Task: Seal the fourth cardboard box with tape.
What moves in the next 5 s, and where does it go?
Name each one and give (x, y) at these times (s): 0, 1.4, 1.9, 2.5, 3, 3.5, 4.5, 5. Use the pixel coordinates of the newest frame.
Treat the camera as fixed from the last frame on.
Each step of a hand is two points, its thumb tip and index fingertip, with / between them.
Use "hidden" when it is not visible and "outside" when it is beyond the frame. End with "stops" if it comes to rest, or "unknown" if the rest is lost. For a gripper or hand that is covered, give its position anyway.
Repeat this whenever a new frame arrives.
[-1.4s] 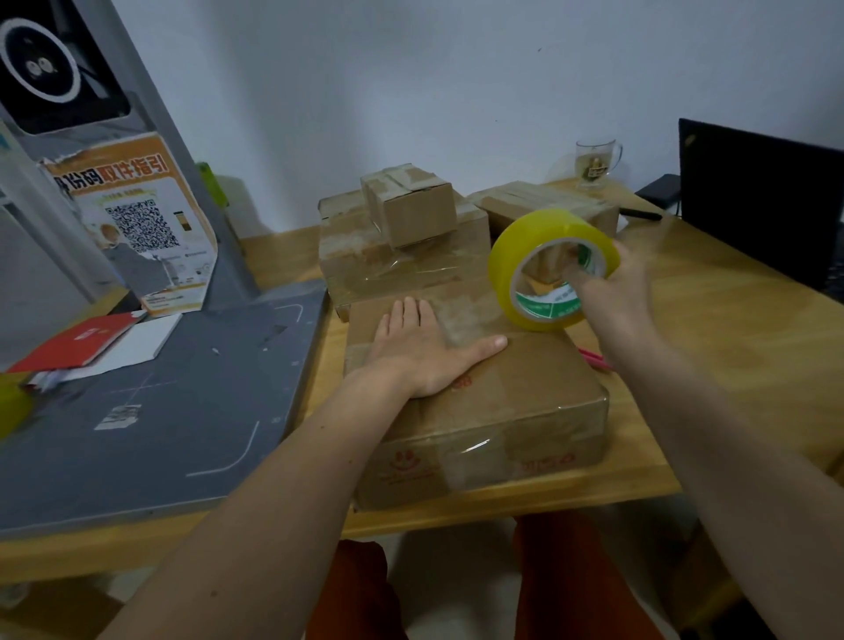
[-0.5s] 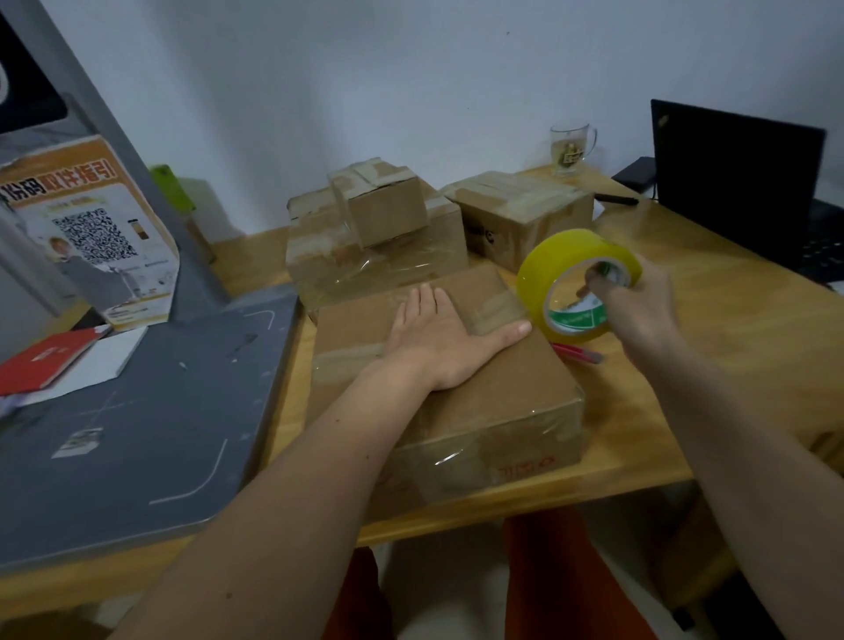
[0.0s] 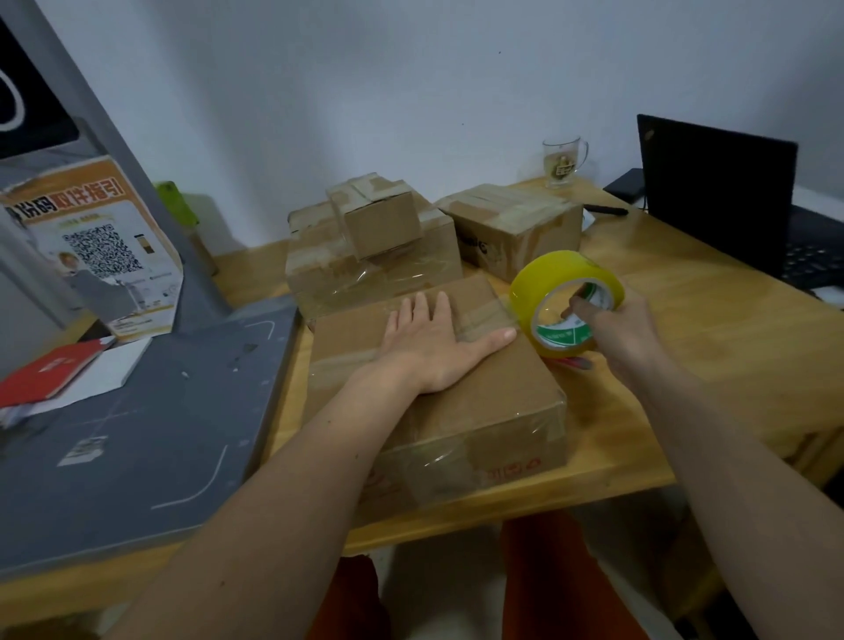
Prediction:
flat cardboard box with red sides: (433, 396) (405, 388) (386, 363) (404, 361) (369, 367) (363, 377) (361, 373) (356, 377)
yellow packing tape roll: (566, 303) (534, 286) (481, 213) (342, 154) (397, 146) (423, 168) (479, 252) (464, 282)
left hand: (507, 331)/(437, 292) (327, 343)/(283, 334) (290, 349)/(303, 384) (308, 251)/(293, 257) (316, 258)/(310, 207) (410, 226)/(377, 220) (403, 245)/(348, 207) (408, 241)/(401, 222)
right hand: (569, 299)/(569, 291) (545, 287)/(539, 274) (459, 254)/(480, 217) (346, 175)/(378, 91) (418, 133)/(456, 50) (437, 160)/(429, 142) (491, 247)/(480, 229) (472, 278)/(468, 267)

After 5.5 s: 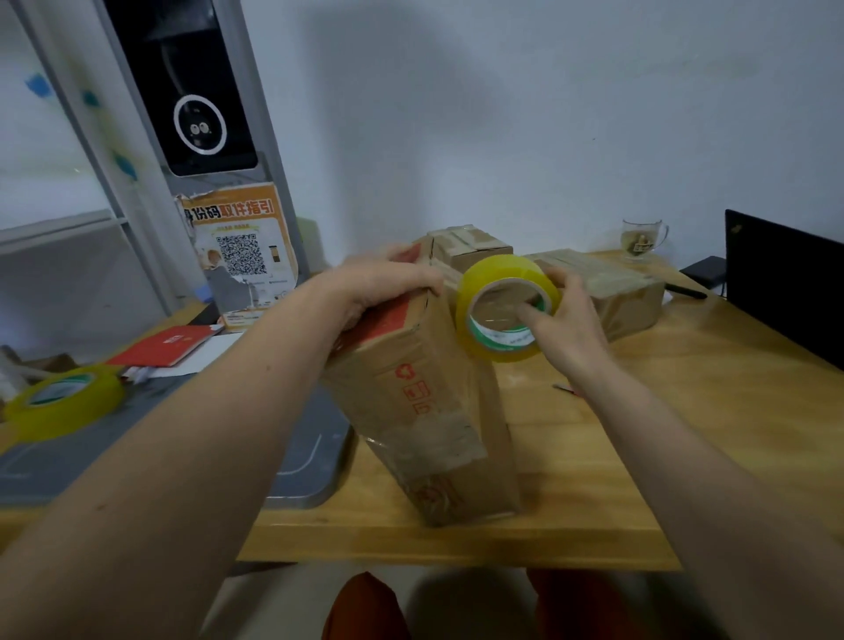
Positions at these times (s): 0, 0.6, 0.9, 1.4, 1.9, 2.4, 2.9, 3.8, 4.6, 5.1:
flat cardboard box with red sides: (425, 396) (473, 429) (473, 435) (476, 439) (491, 430) (496, 432) (495, 433) (494, 430) stops
yellow packing tape roll: (508, 307) (448, 326) (434, 341) (439, 346) (511, 334) (512, 336) (543, 330) (574, 328) (570, 331) (636, 373)
left hand: (454, 289)/(423, 251) (401, 379)/(399, 353) (445, 399)/(403, 329) (452, 407)/(416, 340) (462, 401)/(406, 330) (505, 403)/(437, 327) (508, 401)/(448, 339) (507, 399)/(444, 345) (579, 399)/(509, 345) (581, 398)/(535, 352)
right hand: (517, 300)/(537, 272) (463, 330)/(472, 306) (448, 347)/(460, 332) (462, 347)/(473, 339) (518, 343)/(528, 339) (528, 327)/(533, 325) (546, 332)/(554, 325) (601, 315)/(585, 289) (584, 321)/(581, 322) (649, 369)/(643, 368)

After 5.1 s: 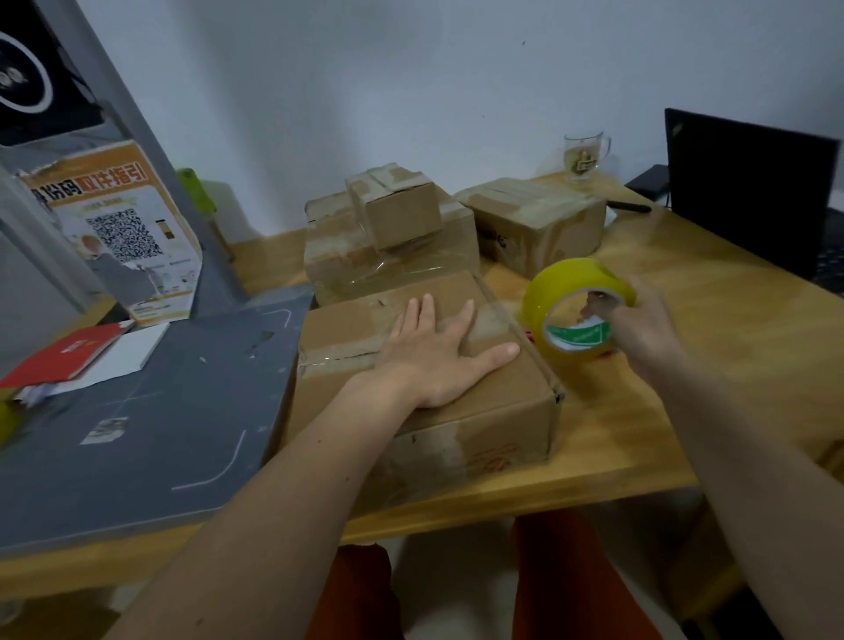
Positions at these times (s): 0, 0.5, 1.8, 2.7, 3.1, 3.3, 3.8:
flat cardboard box with red sides: (425, 393) (425, 390) (430, 350) (418, 342) (392, 348) (395, 339) (427, 415)
yellow packing tape roll: (578, 306) (562, 321) (396, 140) (520, 246) (469, 226) (423, 212) (412, 314)
left hand: (516, 347)/(468, 300) (488, 313)/(430, 286) (405, 207)/(361, 152) (371, 238)/(335, 228) (313, 280)/(357, 289) (342, 366)/(355, 319) (389, 458)/(356, 458)
right hand: (591, 301)/(584, 300) (573, 318)/(571, 314) (417, 161)/(418, 178) (516, 283)/(513, 260) (472, 266)/(471, 256) (432, 240)/(426, 227) (409, 305)/(403, 297)

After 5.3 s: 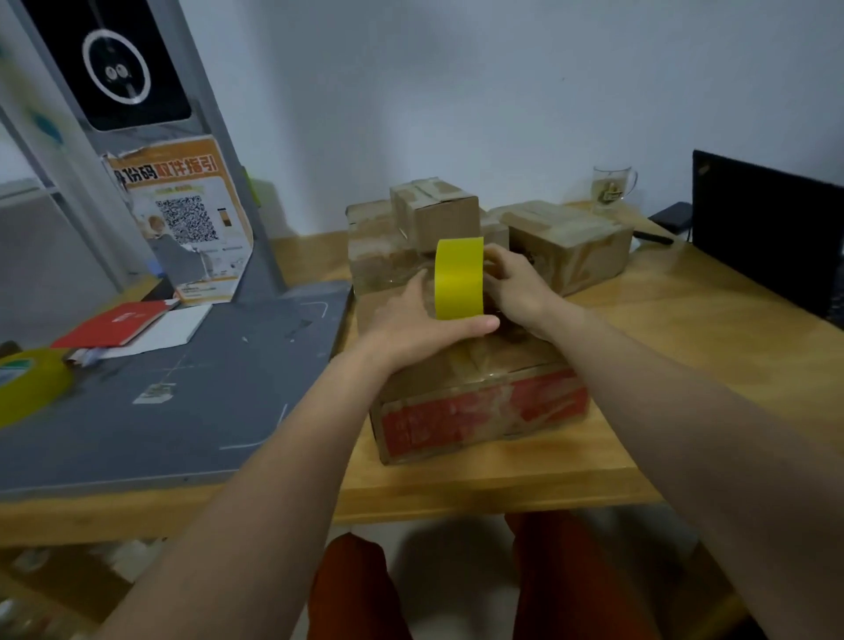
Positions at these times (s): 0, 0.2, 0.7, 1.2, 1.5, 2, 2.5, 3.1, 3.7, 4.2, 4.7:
flat cardboard box with red sides: (475, 376) (479, 355) stops
yellow packing tape roll: (460, 281) (466, 276) (456, 274) (456, 278) (452, 276) (454, 276) (455, 277) (428, 268) (398, 281) stops
pink utility knife: hidden hidden hidden (589, 266) (558, 294) (519, 333) (493, 338) (601, 296) (621, 379) stops
left hand: (501, 322)/(441, 273) (514, 315)/(458, 260) (490, 285)/(443, 252) (472, 277)/(467, 268) (469, 274)/(460, 268) (474, 275)/(458, 262) (475, 278)/(453, 264) (445, 262)/(427, 261) (426, 277)/(391, 267) (420, 278)/(386, 266) (427, 276)/(393, 259)
right hand: (470, 268)/(464, 259) (478, 261)/(468, 255) (584, 336)/(584, 340) (604, 279)/(595, 281) (558, 303)/(537, 281) (536, 327)/(522, 325) (532, 332)/(496, 323) (618, 309)/(601, 289) (456, 392)/(459, 359) (408, 406)/(412, 359) (451, 338)/(466, 288)

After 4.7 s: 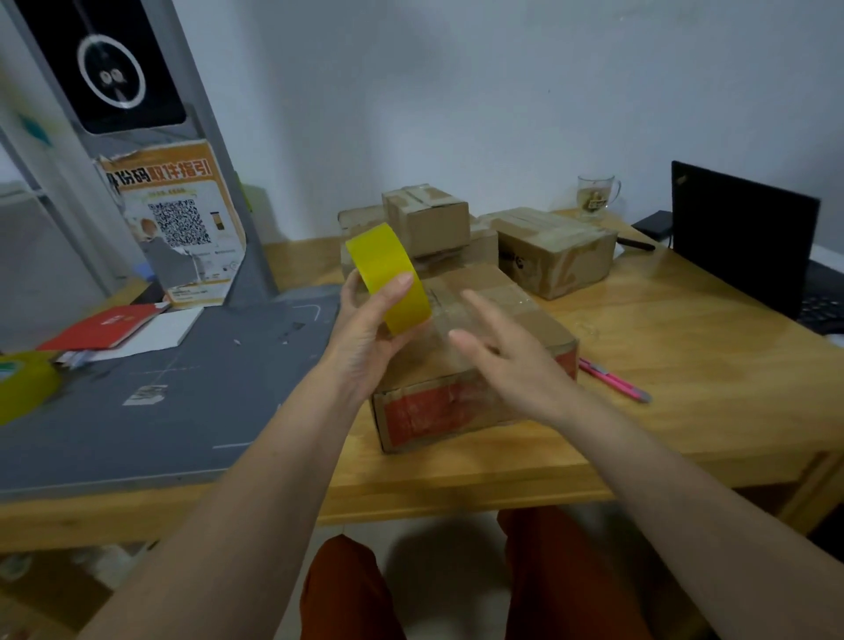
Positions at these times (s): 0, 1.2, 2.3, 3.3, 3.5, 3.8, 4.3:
flat cardboard box with red sides: (468, 354) (468, 354) (468, 354) (349, 285) (333, 235) (391, 139) (413, 164)
yellow packing tape roll: (389, 278) (641, 268) (644, 314) (652, 305) stops
left hand: (419, 276)/(385, 261) (646, 246)/(640, 263) (444, 289)/(403, 263) (260, 321)/(280, 310) (236, 259)/(255, 255) (294, 104)/(305, 121) (369, 193)/(348, 190)
right hand: (442, 336)/(456, 289) (639, 261)/(671, 233) (621, 318)/(691, 274) (442, 291)/(445, 243) (425, 204)/(431, 191) (504, 85)/(482, 100) (478, 183)/(490, 157)

